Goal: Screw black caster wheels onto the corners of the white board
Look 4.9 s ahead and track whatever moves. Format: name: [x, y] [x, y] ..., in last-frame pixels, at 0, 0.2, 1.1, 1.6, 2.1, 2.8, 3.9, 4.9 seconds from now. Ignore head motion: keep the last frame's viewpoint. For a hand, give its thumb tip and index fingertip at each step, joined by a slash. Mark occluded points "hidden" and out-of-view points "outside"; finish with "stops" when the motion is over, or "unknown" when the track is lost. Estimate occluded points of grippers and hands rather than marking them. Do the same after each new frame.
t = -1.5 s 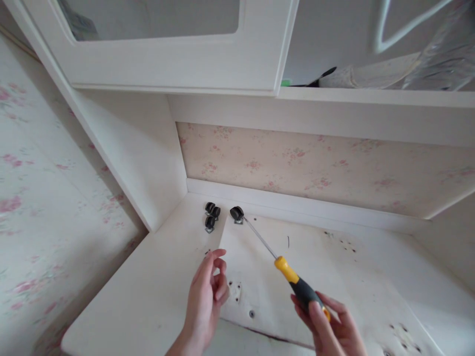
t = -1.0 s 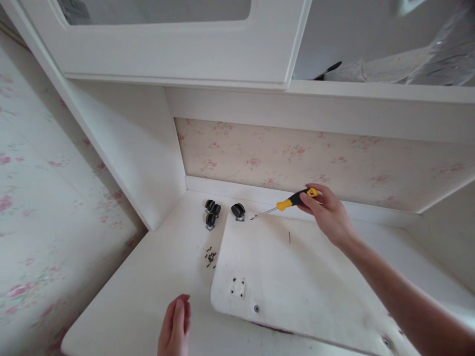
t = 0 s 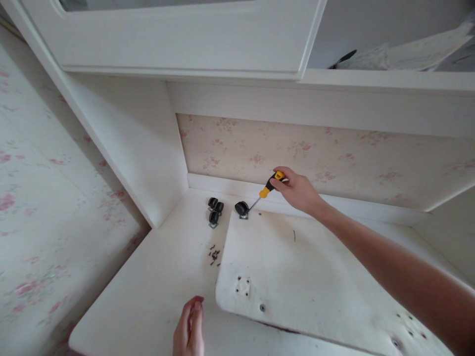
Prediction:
yellow and black screwdriver: [266, 191] [264, 190] [253, 187] [253, 189] [254, 188] [254, 191] [283, 192] [302, 259]
small dark screw: [247, 213] [248, 212] hidden hidden hidden hidden [254, 209] [244, 244]
left hand: [197, 300]/[202, 299] [197, 302]/[202, 299] [210, 308]/[207, 295] [205, 291]/[204, 287] [213, 287]/[214, 280] [216, 289]/[218, 287] [206, 265]/[204, 261] [246, 246]/[246, 243]
right hand: [273, 179]/[273, 172] [270, 178]/[270, 172] [250, 174]/[249, 169] [251, 178]/[251, 172] [249, 177]/[252, 171] [250, 181]/[248, 170] [294, 180]/[292, 185] [344, 264]/[328, 255]

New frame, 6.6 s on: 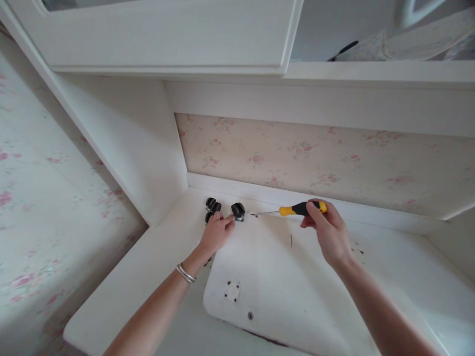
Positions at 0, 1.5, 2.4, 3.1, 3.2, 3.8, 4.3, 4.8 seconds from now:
yellow and black screwdriver: [289, 210] [279, 206] [289, 209] [293, 253] [294, 253] [290, 260] [284, 265] [290, 209]
small dark screw: [253, 215] [249, 215] [251, 216] [235, 238] [235, 238] [227, 237] [225, 231] [252, 214]
left hand: [233, 222]/[235, 217] [244, 219]/[236, 222] [245, 227]/[243, 233] [236, 243]/[239, 239] [236, 244]/[238, 240] [229, 241]/[230, 241] [230, 235]/[231, 244] [233, 227]/[236, 227]
right hand: [309, 204]/[308, 202] [293, 196]/[292, 198] [311, 201]/[307, 202] [332, 260]/[319, 256] [334, 260]/[320, 256] [337, 281]/[327, 265] [320, 299]/[316, 271] [313, 201]/[310, 202]

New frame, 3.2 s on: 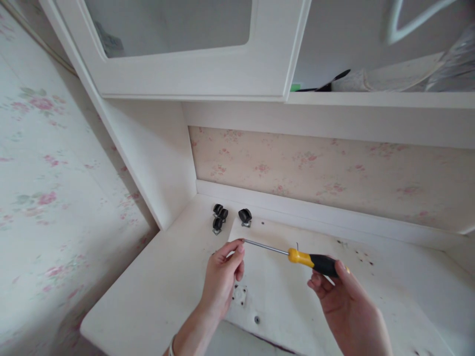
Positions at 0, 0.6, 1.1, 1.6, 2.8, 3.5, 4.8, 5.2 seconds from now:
yellow and black screwdriver: [299, 257] [296, 263] [289, 268] [295, 215] [286, 217] [275, 220] [309, 223] [313, 226]
small dark screw: [243, 240] [236, 239] [234, 233] [259, 219] [256, 220] hidden [272, 215] [275, 218]
left hand: [244, 245]/[246, 242] [238, 242]/[238, 243] [238, 237]/[239, 246] [241, 232]/[243, 232] [245, 227]/[246, 222] [245, 229]/[245, 232] [250, 222]/[248, 216] [248, 221]/[252, 220]
right hand: [337, 264]/[325, 260] [340, 283]/[330, 268] [324, 300]/[321, 274] [316, 208]/[315, 209] [304, 208]/[302, 211] [290, 215]/[289, 217] [333, 222]/[329, 223] [339, 225]/[335, 227]

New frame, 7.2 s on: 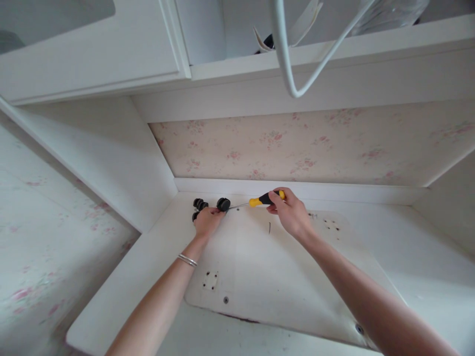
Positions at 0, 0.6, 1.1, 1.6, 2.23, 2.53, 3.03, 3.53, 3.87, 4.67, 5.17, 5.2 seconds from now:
yellow and black screwdriver: [257, 202] [252, 200] [254, 198] [262, 204] [260, 206] [254, 206] [238, 202] [227, 199] [220, 198] [202, 197] [199, 199] [199, 199]
small dark screw: [229, 209] [227, 208] [227, 204] [230, 208] [228, 212] [221, 213] [213, 214] [207, 214] [204, 214] hidden hidden hidden
left hand: [224, 213]/[221, 213] [211, 215]/[215, 211] [213, 215]/[218, 211] [215, 213]/[222, 209] [212, 210]/[219, 209] [208, 213]/[217, 211] [212, 219]/[218, 210] [213, 214]/[218, 211] [213, 215]/[219, 211] [213, 217]/[212, 211] [212, 216]/[213, 218] [212, 216]/[213, 218]
right hand: [271, 192]/[271, 195] [264, 191]/[265, 193] [267, 190]/[269, 191] [276, 195]/[278, 197] [275, 197]/[277, 199] [270, 196]/[271, 198] [249, 192]/[252, 192] [234, 186]/[237, 187] [225, 186]/[229, 186] [196, 188]/[206, 184] [192, 190]/[201, 184] [192, 190]/[199, 183]

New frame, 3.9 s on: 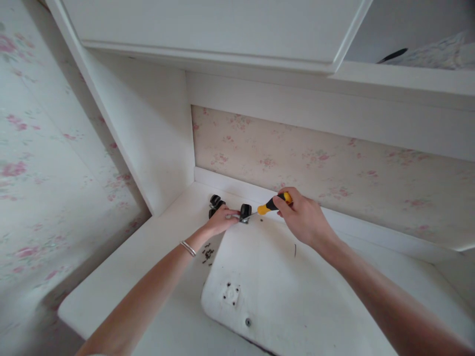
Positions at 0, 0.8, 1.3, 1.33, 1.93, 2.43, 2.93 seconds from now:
yellow and black screwdriver: [265, 209] [248, 203] stops
left hand: [238, 219]/[242, 215] [236, 221]/[235, 214] [235, 219]/[233, 221] [236, 219]/[233, 221] [239, 222]/[229, 225] [240, 222]/[229, 226] [236, 219]/[234, 222]
right hand: [277, 198]/[277, 198] [246, 191]/[252, 188] [243, 192]/[246, 186] [243, 192]/[245, 185] [240, 188]/[251, 182] [241, 192]/[247, 183] [237, 189]/[251, 182]

